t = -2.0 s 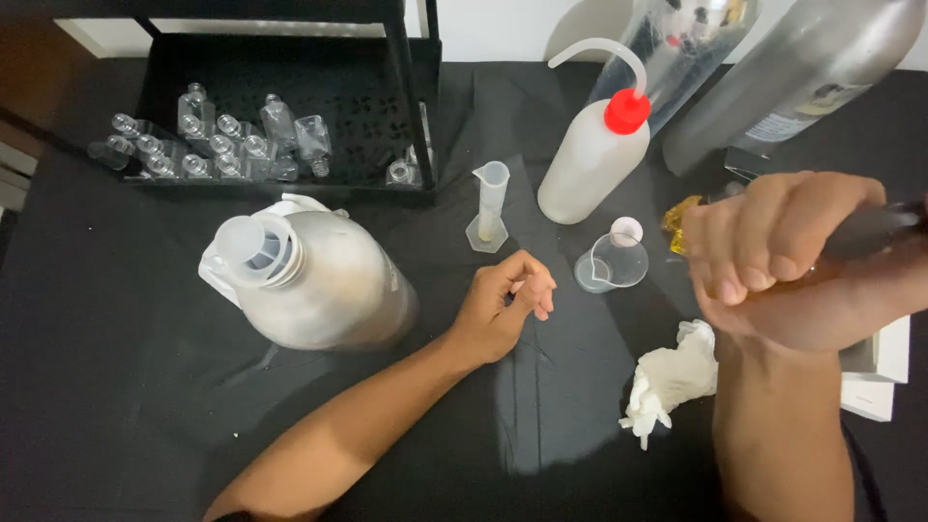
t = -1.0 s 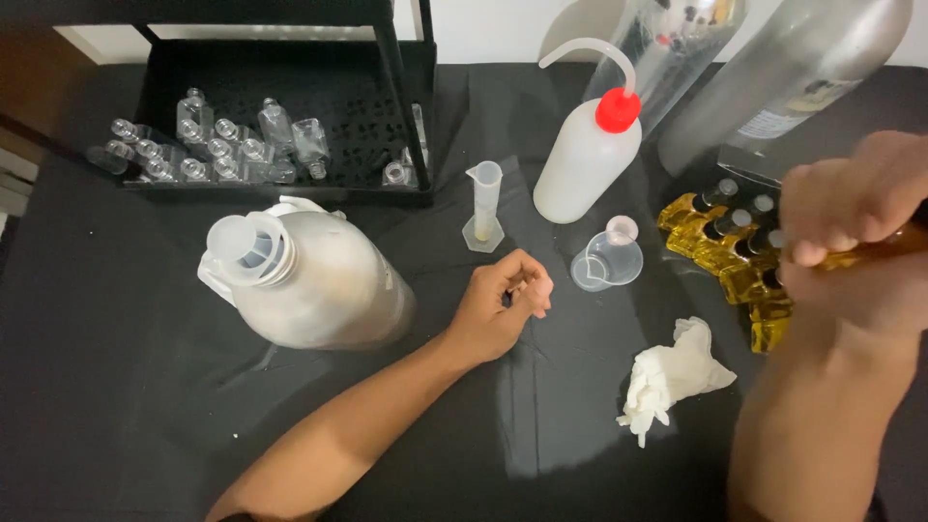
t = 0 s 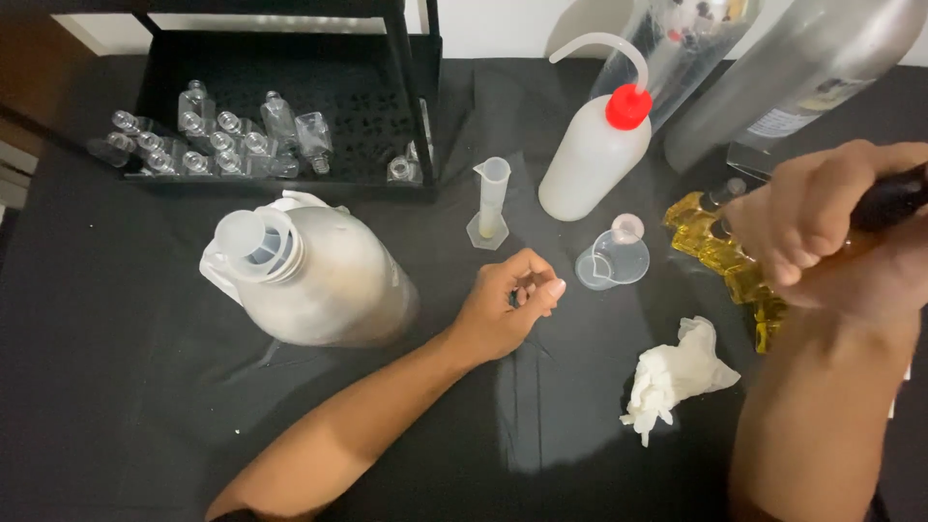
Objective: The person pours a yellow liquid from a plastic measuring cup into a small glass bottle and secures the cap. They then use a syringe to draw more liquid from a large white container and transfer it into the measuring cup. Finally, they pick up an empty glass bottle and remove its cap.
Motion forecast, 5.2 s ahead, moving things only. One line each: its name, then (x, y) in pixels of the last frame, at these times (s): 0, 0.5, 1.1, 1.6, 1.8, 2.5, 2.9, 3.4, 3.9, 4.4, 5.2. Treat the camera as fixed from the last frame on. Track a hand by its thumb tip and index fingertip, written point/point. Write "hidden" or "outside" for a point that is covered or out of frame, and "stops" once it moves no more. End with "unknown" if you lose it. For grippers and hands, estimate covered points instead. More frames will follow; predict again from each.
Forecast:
small glass bottle of yellow liquid with black cap: (870, 218) (741, 233) (631, 247) (538, 274) (536, 276) (685, 301) (787, 315) (771, 322) stops
left hand: (559, 284)/(551, 295) (561, 286)/(549, 298) (570, 306)/(557, 276) (565, 304)/(562, 250) (564, 302)/(555, 288) (581, 327)/(568, 278) (579, 322)/(568, 283) (578, 324)/(569, 286) stops
right hand: (923, 208)/(821, 259) (909, 191)/(875, 203) (616, 269)/(587, 246) (543, 295)/(525, 263) (535, 279)/(515, 248) (714, 315)/(716, 277) (811, 318)/(838, 291) (792, 319)/(823, 304) (817, 314)/(847, 296) (807, 317)/(834, 294) (807, 318)/(833, 291)

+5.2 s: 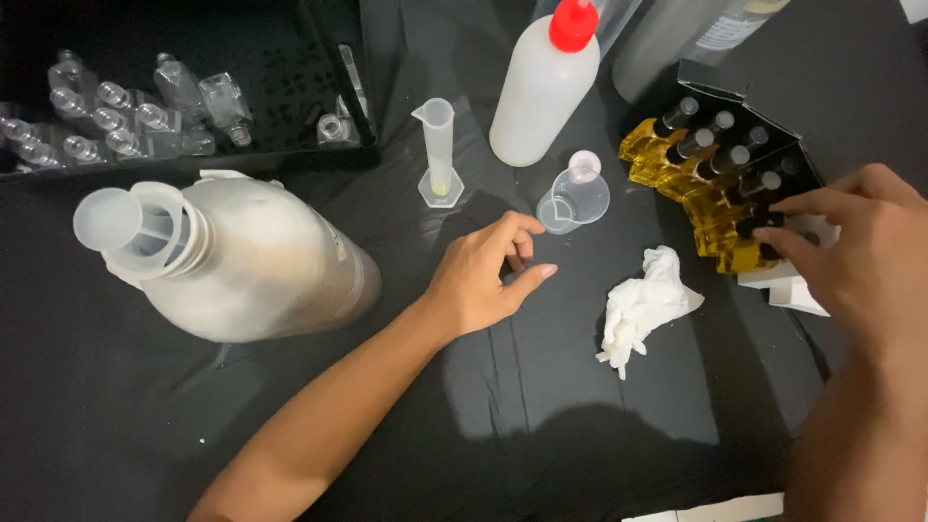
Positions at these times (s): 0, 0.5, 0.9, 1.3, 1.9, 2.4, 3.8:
large clear plastic syringe: (130, 225) (130, 225) (130, 225) (130, 225) (130, 225) (125, 224) (113, 196)
left hand: (551, 272)/(539, 238) (550, 269)/(540, 245) (528, 269)/(519, 276) (557, 281)/(507, 290) (547, 351)/(507, 346) (59, 332)/outside (137, 265)/(147, 218)
right hand: (764, 231)/(787, 201) (685, 227)/(711, 177) (479, 313)/(491, 296) (378, 357)/(394, 352) outside/(331, 498) (134, 257)/(77, 196) outside

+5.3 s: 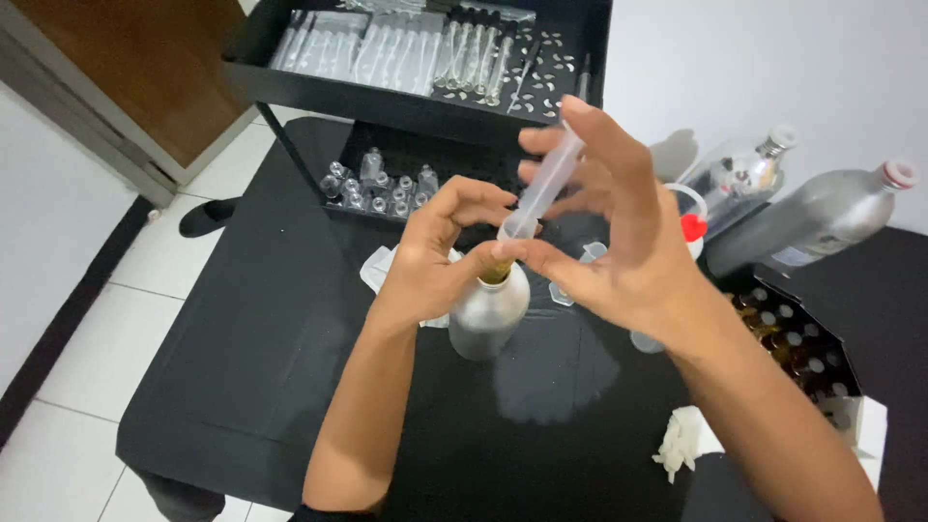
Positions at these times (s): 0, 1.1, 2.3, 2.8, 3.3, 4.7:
large clear plastic syringe: (534, 200) (617, 211) (740, 246) (789, 351) (807, 414) (753, 388)
plastic measuring cylinder with hexagonal base: (577, 273) (577, 273) (577, 273) (577, 273) (577, 273) (596, 366)
left hand: (512, 240)/(509, 203) (460, 262)/(459, 243) (464, 322)/(456, 308) (559, 387)/(553, 378) (595, 306)/(550, 261) (584, 365)/(603, 349)
right hand: (509, 241)/(569, 111) (559, 229)/(690, 161) (758, 241)/(866, 248) (822, 341)/outside (838, 407)/outside (739, 373)/outside

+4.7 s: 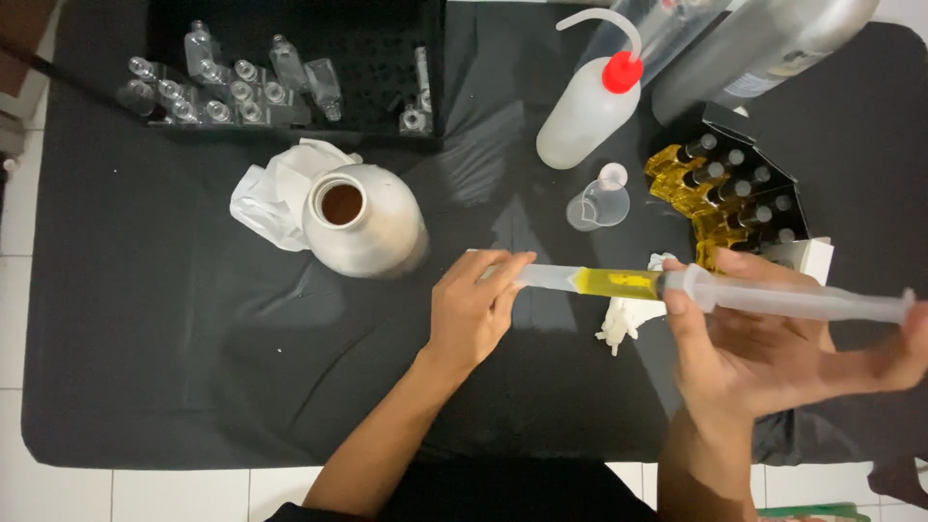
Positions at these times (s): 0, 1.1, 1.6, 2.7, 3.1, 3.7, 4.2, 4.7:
large clear plastic syringe: (689, 287) (602, 255) (593, 250) (687, 132) (632, 132) (661, 152) (664, 126) (666, 135)
plastic measuring cylinder with hexagonal base: (525, 274) (507, 263) (508, 260) (536, 233) stops
left hand: (514, 271)/(530, 253) (498, 264)/(506, 249) (504, 266)/(511, 246) (547, 244)/(539, 221) stops
right hand: (674, 269)/(901, 307) (558, 265)/(677, 237) (566, 258)/(674, 232) (654, 154)/(837, 82) (613, 157)/(709, 61) (652, 158)/(761, 126) (644, 148)/(772, 58) (647, 161)/(791, 49)

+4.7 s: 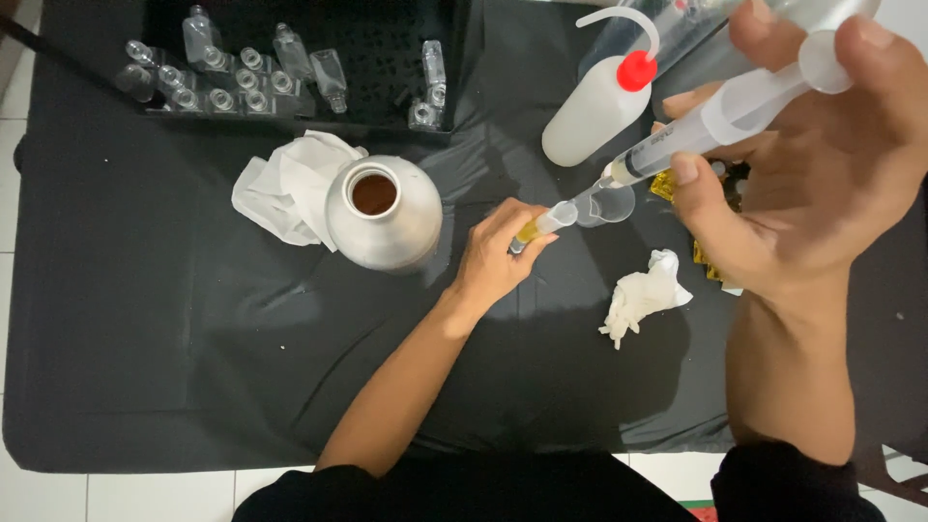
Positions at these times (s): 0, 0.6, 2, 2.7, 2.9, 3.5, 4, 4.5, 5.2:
large clear plastic syringe: (710, 123) (704, 132) (710, 148) (782, 164) (801, 157) (620, 102) (438, 149) (432, 134) (365, 189)
left hand: (553, 237)/(545, 216) (554, 236)/(545, 216) (554, 237)/(545, 216) (554, 238)/(545, 217) (553, 237)/(543, 219) (552, 236)/(542, 219) (534, 239)/(529, 228) (543, 240)/(539, 220) (550, 238)/(546, 218)
right hand: (681, 150)/(854, 38) (702, 136)/(816, 64) (704, 160)/(818, 119) (773, 185)/(919, 141) (812, 168)/(895, 115) (586, 144)/(806, 87) (419, 192)/(452, 83) (389, 188)/(422, 76) (559, 230)/(625, 177)

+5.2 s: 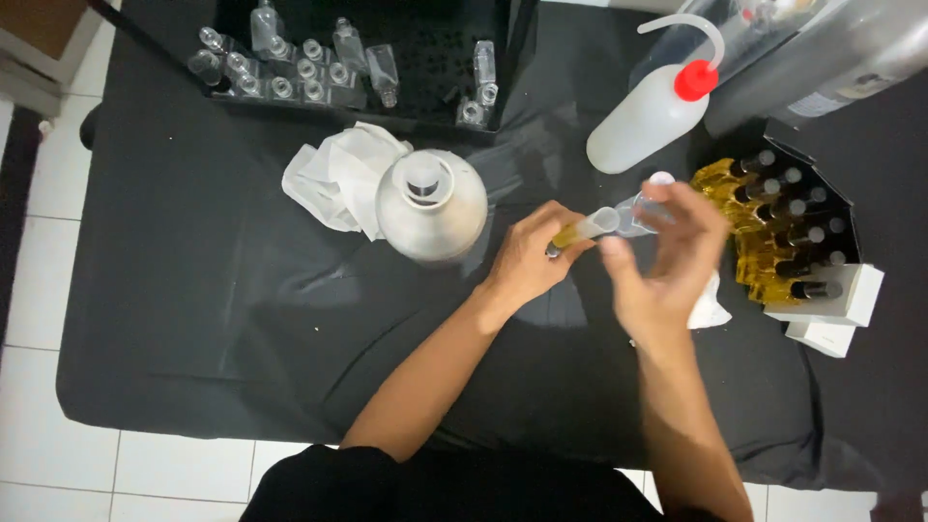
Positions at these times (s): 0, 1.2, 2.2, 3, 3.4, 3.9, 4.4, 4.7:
large clear plastic syringe: (423, 177) (423, 177) (423, 177) (425, 179) (427, 177) (441, 99) (404, 65) (461, 79)
plastic measuring cylinder with hexagonal base: (580, 232) (624, 229) (626, 252) stops
left hand: (589, 242)/(587, 221) (584, 246)/(587, 203) (581, 336)/(573, 342) (435, 196)/(401, 171) (440, 192)/(415, 163) (448, 133)/(415, 70) (397, 103)/(380, 45) (438, 123)/(428, 87)
right hand: (605, 232)/(679, 183) (613, 220)/(626, 211) (571, 291)/(579, 269) (425, 186)/(396, 168) (438, 167)/(431, 171) (479, 36)/(474, 3) (395, 109)/outside (435, 150)/outside

